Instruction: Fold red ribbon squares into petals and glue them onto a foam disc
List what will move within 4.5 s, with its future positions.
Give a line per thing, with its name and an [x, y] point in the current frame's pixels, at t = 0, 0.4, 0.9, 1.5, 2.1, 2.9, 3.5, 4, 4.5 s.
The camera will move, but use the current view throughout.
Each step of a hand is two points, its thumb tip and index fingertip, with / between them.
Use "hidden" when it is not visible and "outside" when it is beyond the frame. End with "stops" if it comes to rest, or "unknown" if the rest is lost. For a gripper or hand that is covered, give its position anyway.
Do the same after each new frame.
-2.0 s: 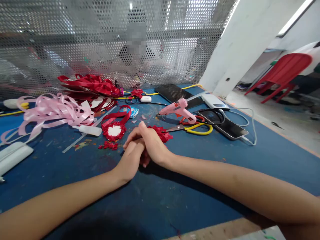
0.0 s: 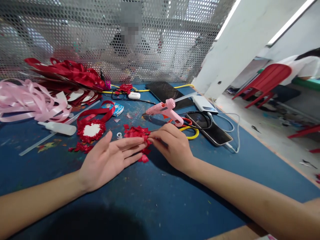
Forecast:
pink hot glue gun: [166, 109] [166, 109] [166, 110] [178, 113] [171, 126] [166, 127] stops
red ribbon square petal: [148, 141] [148, 142] [145, 144] [124, 140] stops
left hand: [112, 127]/[142, 139] [118, 131]/[145, 140] [118, 132]/[142, 140] [123, 135]/[118, 129] [124, 137]/[123, 137] stops
right hand: [150, 138]/[149, 138] [150, 138]/[149, 139] [172, 116]/[179, 107] [165, 123]/[177, 128] [162, 130]/[165, 128] [160, 131]/[162, 127] [160, 131]/[163, 129] stops

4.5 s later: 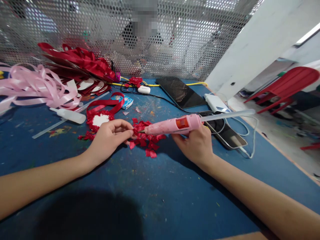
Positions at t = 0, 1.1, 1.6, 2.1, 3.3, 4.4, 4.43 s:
pink hot glue gun: [177, 125] [175, 124] [174, 124] [176, 116] [176, 109] [179, 109] [179, 109]
red ribbon square petal: [135, 131] [136, 133] [136, 132] [137, 134] [138, 136] [147, 150] [147, 150]
left hand: [135, 131]/[133, 131] [136, 132]/[134, 131] [135, 132]/[133, 131] [137, 134]/[135, 133] [137, 136]/[136, 134] [145, 148]/[145, 146] [145, 148]/[145, 146]
right hand: [175, 128]/[176, 127] [174, 128]/[177, 128] [173, 128]/[176, 126] [171, 122]/[180, 115] [179, 116]/[186, 109] [149, 154]/[150, 156] [149, 154]/[150, 156]

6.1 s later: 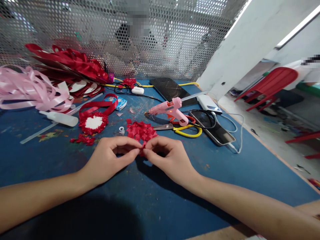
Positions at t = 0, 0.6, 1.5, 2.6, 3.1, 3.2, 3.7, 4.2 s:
left hand: [139, 150]/[142, 148] [141, 147]/[137, 145] [140, 149]/[136, 145] [139, 148]/[136, 142] [140, 151]/[136, 142] [140, 151]/[136, 141] [139, 150]/[136, 141] [138, 152]/[138, 143]

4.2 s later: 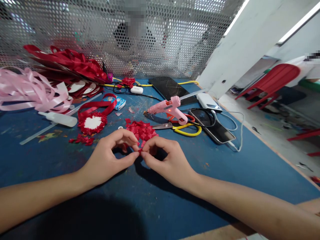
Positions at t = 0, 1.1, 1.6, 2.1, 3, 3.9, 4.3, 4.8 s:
red ribbon square petal: [139, 151] [142, 160] [140, 162] [140, 155] stops
left hand: [137, 151]/[136, 143] [139, 158]/[143, 145] [137, 161]/[143, 146] [134, 155]/[137, 140] [133, 155]/[138, 143] [134, 157]/[139, 145] [134, 157]/[140, 146] [134, 159]/[141, 148]
right hand: [143, 152]/[143, 156] [146, 163]/[148, 167] [144, 161]/[145, 164] [145, 158]/[145, 161] [145, 159]/[143, 162] [144, 159]/[144, 163] stops

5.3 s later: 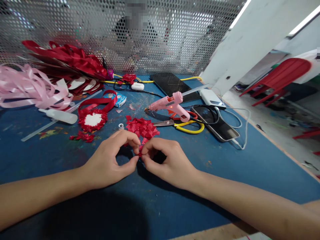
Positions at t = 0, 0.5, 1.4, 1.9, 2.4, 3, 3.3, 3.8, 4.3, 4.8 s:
right hand: [145, 155]/[143, 158] [145, 157]/[143, 159] [145, 158]/[143, 160] [145, 159]/[143, 160] [144, 160]/[143, 162] [146, 156]/[144, 157] [145, 157]/[144, 160] [146, 158]/[144, 161] [145, 159]/[144, 163] [145, 160]/[145, 165]

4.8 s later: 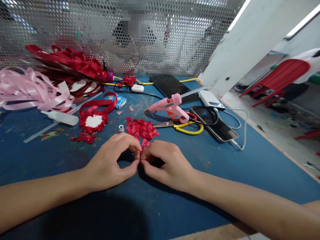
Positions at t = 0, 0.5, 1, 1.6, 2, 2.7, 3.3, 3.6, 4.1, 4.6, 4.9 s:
red ribbon square petal: [140, 157] [140, 157] [140, 158] [140, 158] [140, 158] [143, 149] [97, 133] [95, 133] [93, 137] stops
left hand: [134, 157]/[141, 153] [134, 157]/[140, 153] [134, 156]/[141, 153] [135, 156]/[141, 152] [134, 158]/[142, 152] [142, 189]/[132, 191] [143, 189]/[137, 184] stops
right hand: [145, 161]/[145, 165] [145, 160]/[144, 164] [144, 160]/[144, 164] [144, 161]/[144, 165] [144, 160]/[143, 164] [148, 145]/[147, 150] [100, 131]/[97, 134] [100, 131]/[97, 134] [118, 124]/[117, 124] [129, 137]/[129, 139] [129, 136]/[131, 140]

